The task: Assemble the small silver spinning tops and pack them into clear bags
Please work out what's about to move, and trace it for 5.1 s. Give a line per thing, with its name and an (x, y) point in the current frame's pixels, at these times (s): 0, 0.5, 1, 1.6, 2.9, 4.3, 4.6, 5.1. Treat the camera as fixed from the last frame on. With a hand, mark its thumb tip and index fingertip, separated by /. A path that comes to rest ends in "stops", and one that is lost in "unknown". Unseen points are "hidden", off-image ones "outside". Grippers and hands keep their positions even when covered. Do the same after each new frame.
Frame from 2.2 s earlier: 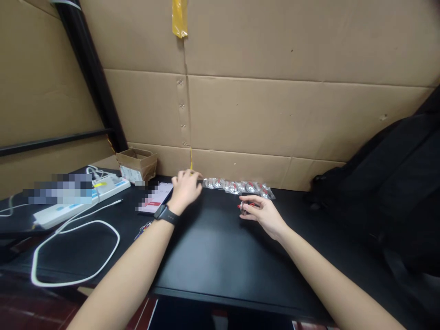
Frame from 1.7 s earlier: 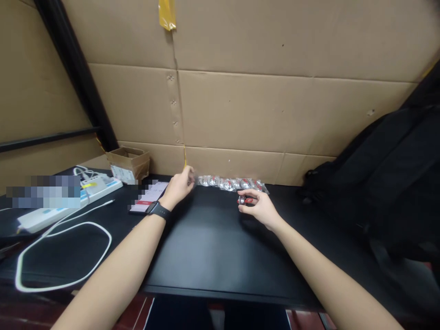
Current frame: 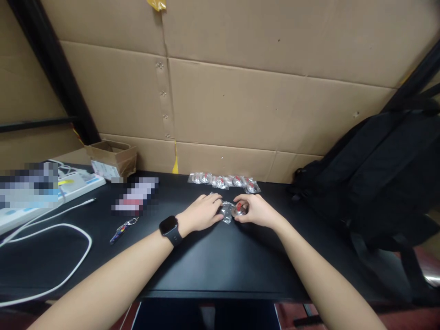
small silver spinning top with red and green details: (241, 208) (234, 209) (230, 209) (225, 211) (218, 210) (216, 204) (221, 200) (221, 204)
small clear plastic bag: (226, 212) (223, 209) (221, 211) (222, 213) (218, 209) (218, 204) (221, 200) (221, 202)
left hand: (224, 216)/(224, 207) (225, 217)/(226, 206) (223, 219)/(226, 207) (224, 221)/(226, 205) (223, 223)/(228, 194) (212, 212)/(219, 201) (215, 199)/(215, 200) (215, 194)/(216, 197)
right hand: (237, 218)/(233, 205) (230, 217)/(228, 205) (226, 219)/(225, 205) (229, 216)/(227, 203) (224, 207)/(225, 202) (227, 204)/(227, 205) stops

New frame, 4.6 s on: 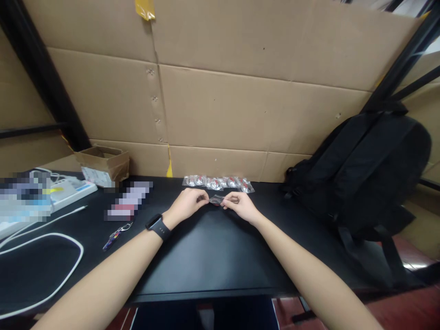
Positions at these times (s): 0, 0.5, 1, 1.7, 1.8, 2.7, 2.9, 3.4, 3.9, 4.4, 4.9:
left hand: (209, 200)/(209, 202) (209, 196)/(210, 199) (211, 195)/(210, 197) (211, 195)/(214, 192) (212, 198)/(214, 193) (212, 206)/(214, 204) stops
right hand: (222, 202)/(224, 203) (222, 202)/(224, 201) (223, 204)/(225, 194) (225, 198)/(223, 192) (226, 199)/(223, 194) (219, 210)/(214, 204) (217, 211)/(214, 204) (221, 203)/(219, 205) (221, 204)/(222, 202) (225, 197)/(222, 198) (223, 200)/(224, 201)

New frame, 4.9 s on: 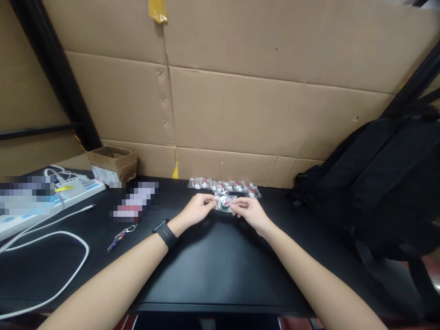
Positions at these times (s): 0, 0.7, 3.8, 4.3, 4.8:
small silver spinning top with red and green details: (224, 203) (221, 202) (206, 195) stops
small clear plastic bag: (224, 203) (221, 202) (206, 195) stops
left hand: (219, 201)/(219, 206) (215, 207)/(218, 192) (178, 260)/(187, 239) stops
right hand: (230, 205)/(230, 206) (227, 207)/(227, 197) (264, 265)/(263, 242) stops

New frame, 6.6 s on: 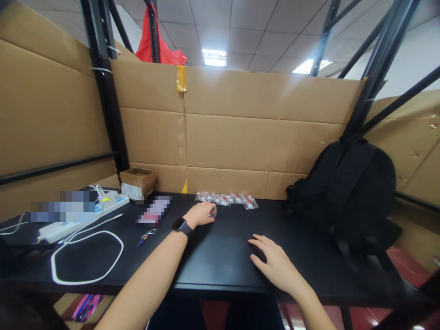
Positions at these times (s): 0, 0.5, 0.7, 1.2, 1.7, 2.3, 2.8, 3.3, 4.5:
small silver spinning top with red and green details: (212, 213) (212, 210) (213, 210) (219, 215) (218, 215) (217, 216) (218, 215) (220, 212) (222, 211)
small clear plastic bag: (212, 213) (212, 208) (213, 208) (219, 214) (218, 215) (217, 216) (218, 214) (219, 211) (222, 210)
left hand: (214, 221)/(215, 216) (213, 200)/(214, 202) (216, 199)/(216, 201) (223, 206)/(221, 208) (224, 207)/(222, 208) (220, 207)/(219, 201) (222, 207)/(221, 205) (223, 203)/(223, 206) (224, 202)/(225, 204)
right hand: (254, 254)/(249, 241) (224, 208)/(223, 201) (226, 210)/(225, 201) (225, 208)/(224, 206) (224, 209)/(224, 208) (225, 211)/(221, 206) (225, 211)/(222, 206) (226, 207)/(226, 206) (228, 204)/(228, 201)

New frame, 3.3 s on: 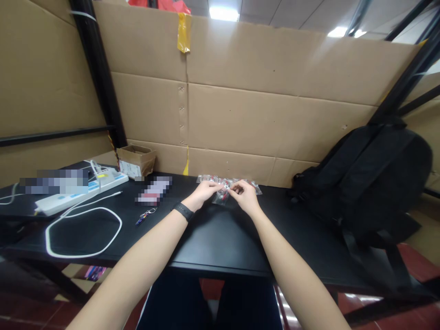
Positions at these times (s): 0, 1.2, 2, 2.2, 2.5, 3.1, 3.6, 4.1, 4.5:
left hand: (225, 186)/(225, 189) (227, 185)/(227, 188) (224, 187)/(225, 186) (224, 190)/(225, 188) (224, 193)/(224, 190) stops

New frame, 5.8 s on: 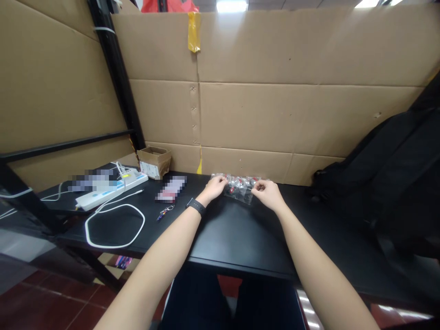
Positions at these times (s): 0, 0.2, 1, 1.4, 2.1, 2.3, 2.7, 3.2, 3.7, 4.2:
small silver spinning top with red and green details: (234, 192) (236, 194) (239, 201) (243, 200) (243, 203) stops
small clear plastic bag: (239, 192) (241, 193) (239, 189) (230, 181) (204, 178) (205, 178) (197, 176) stops
left hand: (227, 182)/(229, 185) (232, 192)/(233, 187) (236, 184)/(237, 184) (223, 173)/(225, 172) (203, 181)/(201, 174) (204, 185)/(204, 178) (208, 186)/(204, 181) (205, 180)/(202, 169) (244, 192)/(249, 190) (247, 190)/(246, 193)
right hand: (254, 191)/(255, 193) (254, 191)/(255, 193) (251, 206)/(250, 197) (240, 207)/(240, 190) (243, 209)/(238, 198) (243, 209)/(238, 198) (244, 210)/(238, 197) (252, 209)/(243, 194) (245, 190)/(246, 183) (244, 191)/(246, 185)

